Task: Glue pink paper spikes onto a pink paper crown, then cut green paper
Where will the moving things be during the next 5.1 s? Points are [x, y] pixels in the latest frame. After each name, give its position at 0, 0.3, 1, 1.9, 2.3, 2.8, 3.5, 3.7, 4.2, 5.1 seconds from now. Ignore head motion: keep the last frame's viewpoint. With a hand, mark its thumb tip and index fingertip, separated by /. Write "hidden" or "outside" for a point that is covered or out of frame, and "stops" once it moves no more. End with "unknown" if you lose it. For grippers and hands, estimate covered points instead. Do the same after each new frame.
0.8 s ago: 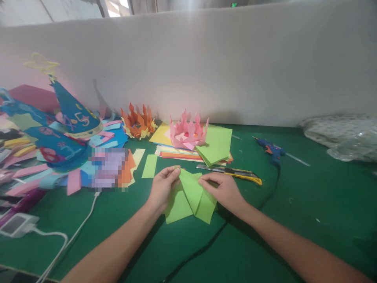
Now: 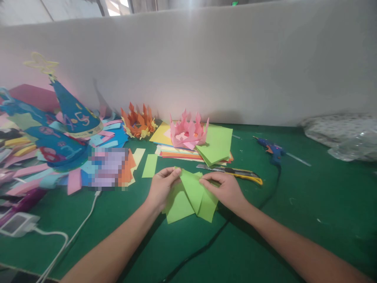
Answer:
left hand: [181, 168]/[178, 171] [182, 169]/[179, 170] [179, 167]/[174, 173] [181, 168]/[174, 166] [190, 176]/[189, 175] [191, 185]/[191, 186] [191, 187]/[190, 187] [193, 189]/[191, 186] [194, 192]/[192, 186] [182, 180]/[194, 187]
right hand: [202, 180]/[200, 184] [202, 180]/[200, 183] [200, 181]/[200, 188] [201, 180]/[201, 186] [202, 177]/[202, 183] [200, 182]/[198, 186] [200, 181]/[199, 183] [200, 180]/[199, 182] [200, 180]/[200, 183] [194, 193]/[183, 193]

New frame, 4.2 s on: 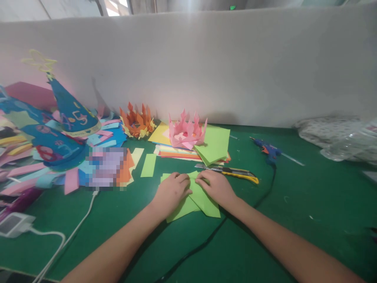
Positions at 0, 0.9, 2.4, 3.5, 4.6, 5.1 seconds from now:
folded green paper sheet: [201, 196] [198, 195] [202, 196] [193, 182] [188, 176] [190, 191]
left hand: [193, 191]/[190, 185] [181, 179]/[192, 186] [190, 188]/[195, 174] [186, 182]/[183, 181] [181, 177]/[181, 176] [170, 182]/[184, 183]
right hand: [198, 179]/[198, 182] [193, 192]/[182, 192] [204, 187]/[201, 182] [201, 185]/[204, 152] [209, 169]/[211, 153] [210, 190]/[198, 198]

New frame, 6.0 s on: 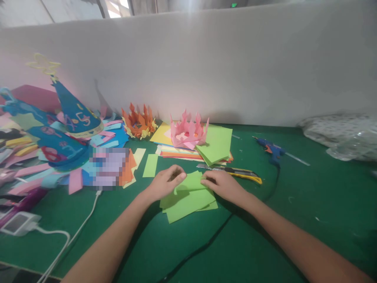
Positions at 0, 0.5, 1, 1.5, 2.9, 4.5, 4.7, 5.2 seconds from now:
left hand: [185, 176]/[186, 176] [187, 183]/[188, 179] [187, 182]/[190, 183] [187, 181]/[191, 182] [186, 181]/[193, 183] [181, 190]/[193, 184] stops
right hand: [202, 180]/[204, 184] [199, 179]/[205, 182] [201, 180]/[198, 174] [204, 189]/[193, 190] [203, 191]/[186, 192] [216, 187]/[203, 195] [225, 187]/[209, 192] [227, 182]/[216, 187]

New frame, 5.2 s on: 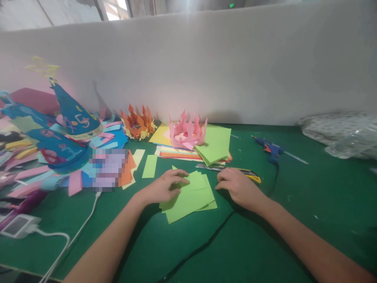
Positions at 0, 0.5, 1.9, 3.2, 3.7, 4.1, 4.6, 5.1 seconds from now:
yellow utility knife: [237, 171] [233, 172] [232, 184] [229, 189] [224, 188] [229, 187] [221, 190] [215, 192]
left hand: [181, 191]/[192, 184] [188, 191]/[194, 176] [183, 185]/[192, 185] [179, 190]/[192, 184] [179, 190]/[191, 184] [176, 190]/[186, 185] [175, 189]/[188, 185] [176, 183]/[187, 185]
right hand: [226, 182]/[215, 187] [227, 172]/[222, 169] [227, 183]/[212, 184] [225, 190]/[209, 188] [225, 189]/[209, 187] [224, 188]/[208, 186] [218, 190]/[201, 188] [216, 192]/[200, 191]

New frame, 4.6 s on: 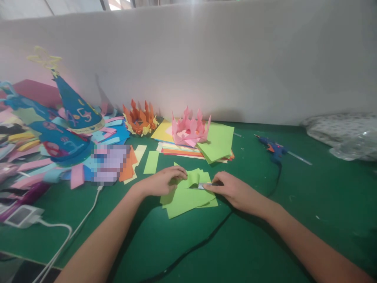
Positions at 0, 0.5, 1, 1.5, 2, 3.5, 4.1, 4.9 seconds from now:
folded green paper sheet: [193, 178] [193, 179] [191, 179] [193, 179] [199, 178] [216, 153] stops
yellow utility knife: [223, 188] [217, 189] [212, 189] [228, 176] [236, 171] stops
green paper strip: hidden hidden hidden hidden [193, 188] [152, 156] [150, 162] [150, 162]
green paper sheet: [186, 199] [186, 199] [186, 199] [186, 199] [186, 199] [186, 199] [192, 183] [189, 181]
left hand: [176, 185]/[189, 182] [177, 180]/[189, 182] [178, 179]/[188, 182] [189, 189]/[194, 173] [187, 181]/[188, 181] [154, 158]/[151, 147] [184, 178]/[181, 166] [177, 170]/[174, 165]
right hand: [219, 188]/[202, 186] [217, 189]/[201, 188] [215, 189]/[199, 188] [229, 179]/[214, 175] [215, 181]/[206, 173] [233, 160]/[231, 156] [214, 176]/[215, 171] [209, 204]/[212, 206]

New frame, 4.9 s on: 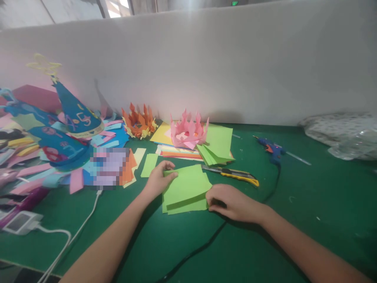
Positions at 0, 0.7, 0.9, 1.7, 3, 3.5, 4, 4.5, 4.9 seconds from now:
green paper sheet: [187, 185] [189, 193] [196, 198] [200, 192] [199, 191] [198, 187] [197, 189] stops
left hand: [177, 172]/[174, 168] [186, 178]/[180, 171] [191, 180]/[184, 169] [188, 175]/[182, 168] [188, 174]/[182, 166] [190, 176]/[184, 174] [193, 179]/[185, 177] [193, 181]/[187, 177] [196, 183]/[196, 181]
right hand: [209, 207]/[212, 209] [209, 189]/[205, 186] [201, 187]/[197, 174] [205, 171]/[199, 169] [194, 183]/[198, 186] [195, 175]/[193, 174] [194, 177]/[191, 175] [193, 179]/[192, 175] [199, 166]/[197, 169]

